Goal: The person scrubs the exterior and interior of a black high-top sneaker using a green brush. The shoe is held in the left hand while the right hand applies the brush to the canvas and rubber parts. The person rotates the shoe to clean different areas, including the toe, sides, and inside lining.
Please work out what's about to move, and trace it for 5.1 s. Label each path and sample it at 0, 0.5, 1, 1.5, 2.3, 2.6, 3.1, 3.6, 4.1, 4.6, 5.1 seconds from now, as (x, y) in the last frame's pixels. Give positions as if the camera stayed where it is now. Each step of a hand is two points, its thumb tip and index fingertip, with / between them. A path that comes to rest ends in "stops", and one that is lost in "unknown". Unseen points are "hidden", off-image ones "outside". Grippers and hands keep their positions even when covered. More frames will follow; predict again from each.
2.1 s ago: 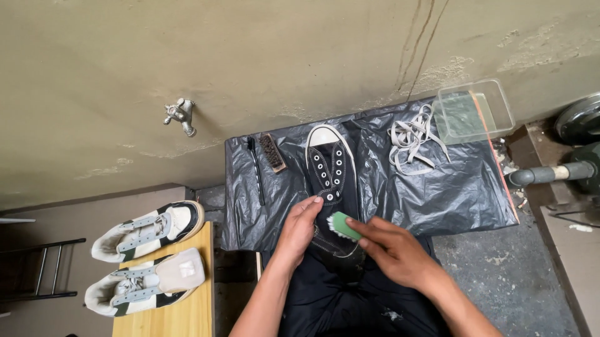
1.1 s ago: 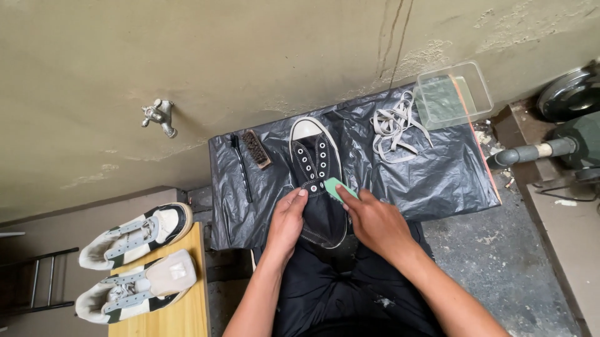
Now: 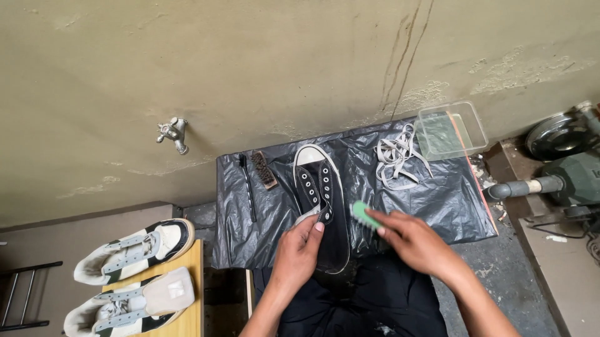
black high-top sneaker: (323, 206) (321, 207) (321, 207) (323, 207) (321, 206) (320, 206) (320, 208) (321, 209) (321, 209) (316, 207) (304, 210)
green scrub brush: (365, 215) (349, 248) (330, 231) (335, 242) (342, 218) (352, 219) (351, 254) (341, 228) (367, 280) (370, 277) (332, 280)
left hand: (320, 223)/(326, 227) (314, 222)/(321, 231) (310, 222)/(321, 216) (310, 225)/(322, 225) (309, 219)/(312, 233) (309, 221)/(310, 237) (308, 220)/(315, 233) (308, 219)/(314, 229) (314, 228)/(317, 209) (327, 274)/(315, 266) (336, 260)/(309, 251)
right hand: (380, 233)/(366, 209) (364, 264)/(348, 242) (341, 251)/(335, 225) (356, 256)/(335, 238) (355, 234)/(339, 214) (368, 232)/(352, 213) (366, 272)/(350, 248) (352, 246)/(346, 222) (373, 300)/(372, 272) (378, 293)/(377, 278) (350, 285)/(346, 273)

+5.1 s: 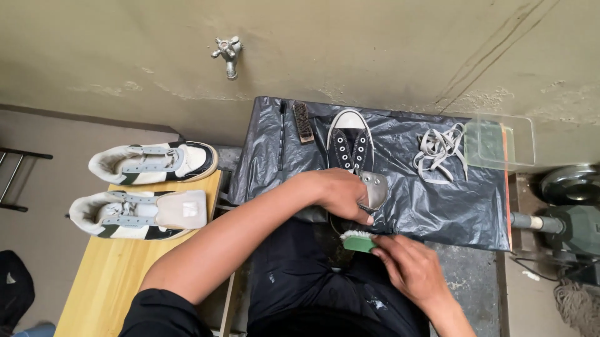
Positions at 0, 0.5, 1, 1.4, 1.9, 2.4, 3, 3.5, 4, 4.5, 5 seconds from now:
green scrub brush: (358, 242) (361, 236) (348, 233) (370, 226) (369, 242) (358, 242) (359, 242) (358, 230) (352, 203) (375, 226) (378, 218)
left hand: (371, 224)/(343, 209) (367, 205)/(363, 199) (368, 207)/(349, 203) (374, 190)/(367, 194) (377, 194)/(369, 198) (377, 195)/(366, 194) (375, 195)/(365, 193) (376, 194)/(366, 195) (375, 193)/(366, 194) (375, 193)/(365, 197) (381, 181)/(376, 186)
right hand: (375, 251)/(375, 239) (374, 245)/(375, 237) (361, 243)/(363, 235) (381, 242)/(386, 226) (377, 259)/(381, 244) (370, 259)/(368, 245) (372, 255)/(369, 241) (370, 244)/(367, 229) (367, 214)/(365, 199) (389, 237)/(385, 225) (393, 229)/(392, 223)

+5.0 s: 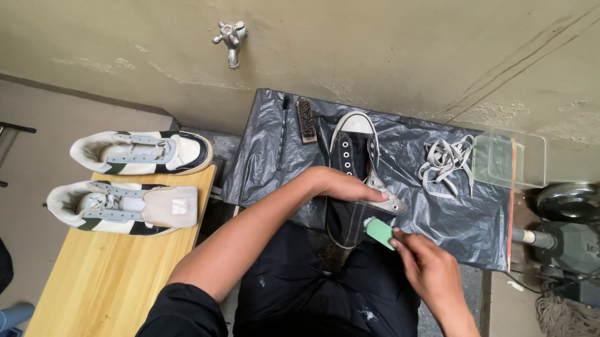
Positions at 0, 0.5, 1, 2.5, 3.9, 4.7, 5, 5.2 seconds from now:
black high-top sneaker: (356, 176) (361, 175) (358, 182) (348, 182) (345, 184) (353, 181) (356, 182) (358, 179)
green scrub brush: (380, 232) (524, 164) (525, 159) (523, 161) (317, 173) (329, 220) (335, 160) (340, 191)
left hand: (388, 196)/(380, 197) (354, 244)/(366, 211) (342, 217)/(349, 208) (356, 230)/(359, 201) (319, 177)/(316, 184) (330, 228)/(327, 208) (338, 170)/(333, 149) (340, 203)/(339, 180)
right hand: (395, 246)/(394, 238) (536, 180)/(537, 173) (542, 170)/(539, 164) (516, 190)/(551, 165) (361, 211)/(368, 169) (367, 204)/(361, 182) (372, 207)/(367, 179) (372, 205)/(371, 177)

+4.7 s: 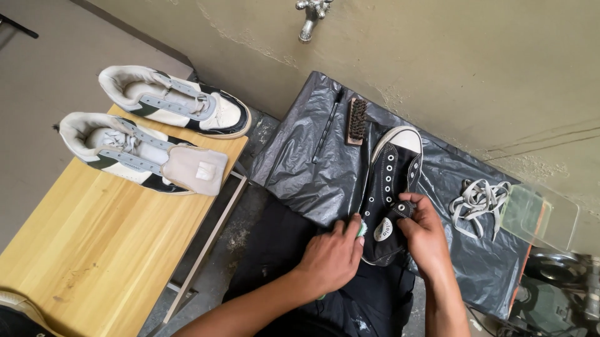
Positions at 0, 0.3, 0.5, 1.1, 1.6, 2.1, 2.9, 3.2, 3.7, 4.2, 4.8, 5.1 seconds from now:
green scrub brush: (360, 229) (380, 170) (378, 204) (372, 192) (373, 204) (408, 224) (408, 210) (401, 251) (404, 214) (401, 223) (404, 190) (385, 152)
left hand: (361, 238)/(358, 216) (383, 181)/(380, 157) (377, 216)/(379, 191) (375, 199)/(367, 186) (375, 211)/(372, 192) (407, 236)/(408, 209) (413, 224)/(404, 206) (402, 268)/(395, 239) (406, 226)/(399, 209) (403, 236)/(402, 211) (404, 198)/(400, 189) (390, 159)/(377, 156)
right hand: (400, 223)/(399, 199) (400, 226)/(402, 197) (402, 225)/(408, 197) (406, 228)/(409, 193) (431, 225)/(425, 198) (434, 235)/(417, 221) (442, 225)/(410, 216) (458, 222)/(397, 206) (444, 226)/(404, 211) (438, 225)/(411, 216) (404, 235)/(397, 211) (397, 233)/(391, 213)

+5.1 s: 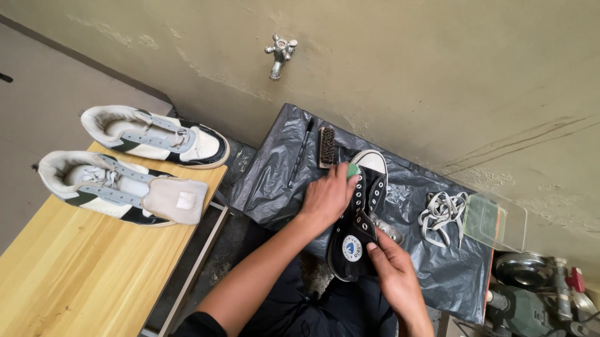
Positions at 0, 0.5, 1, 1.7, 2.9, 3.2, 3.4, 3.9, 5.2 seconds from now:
black high-top sneaker: (357, 216) (357, 218) (362, 220) (361, 223) (359, 226) (358, 225) (358, 225) (362, 221) (369, 228)
green scrub brush: (352, 171) (357, 178) (369, 155) (360, 192) (362, 197) (356, 200) (374, 172) (354, 243) (318, 282)
left hand: (357, 177)/(346, 176) (360, 186)/(351, 178) (373, 163)/(365, 152) (361, 199)/(354, 192) (359, 206)/(358, 193) (356, 210)/(356, 200) (372, 181)/(370, 169) (351, 251)/(354, 239) (324, 307)/(314, 260)
right hand: (369, 245)/(363, 226) (368, 242)/(360, 223) (407, 179)/(404, 161) (378, 161)/(371, 151) (380, 164)/(373, 156) (380, 165)/(373, 156) (381, 165)/(373, 154) (379, 164)/(372, 155) (460, 207)/(457, 190)

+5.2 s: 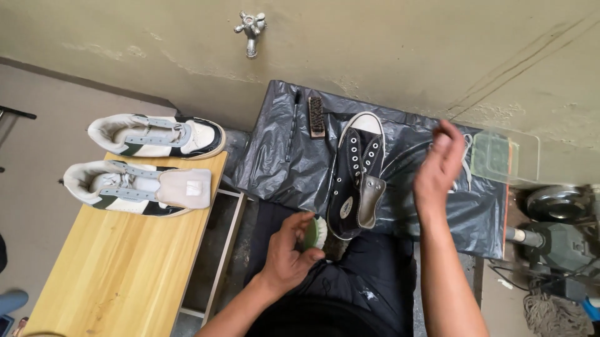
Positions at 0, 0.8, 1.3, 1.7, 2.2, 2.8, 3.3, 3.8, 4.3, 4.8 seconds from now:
black high-top sneaker: (356, 176) (370, 186) (364, 181) (361, 175) (363, 180) (360, 180) (361, 182) (359, 172) stops
green scrub brush: (314, 233) (392, 252) (363, 243) (354, 230) (351, 230) (344, 234) (363, 233) (364, 225) (360, 227) (366, 207)
left hand: (321, 254)/(310, 215) (372, 228)/(355, 223) (355, 198)/(340, 203) (348, 192)/(339, 193) (358, 206)/(347, 202) (360, 205)/(352, 201) (361, 209)/(354, 199) (338, 195)/(338, 194) stops
right hand: (445, 138)/(443, 123) (405, 275)/(396, 261) (378, 255)/(374, 249) (365, 240)/(363, 239) (363, 244)/(368, 241) (358, 249)/(361, 246) (373, 244)/(369, 249) (370, 235)/(367, 246) (361, 233)/(353, 244) (368, 218)/(360, 235)

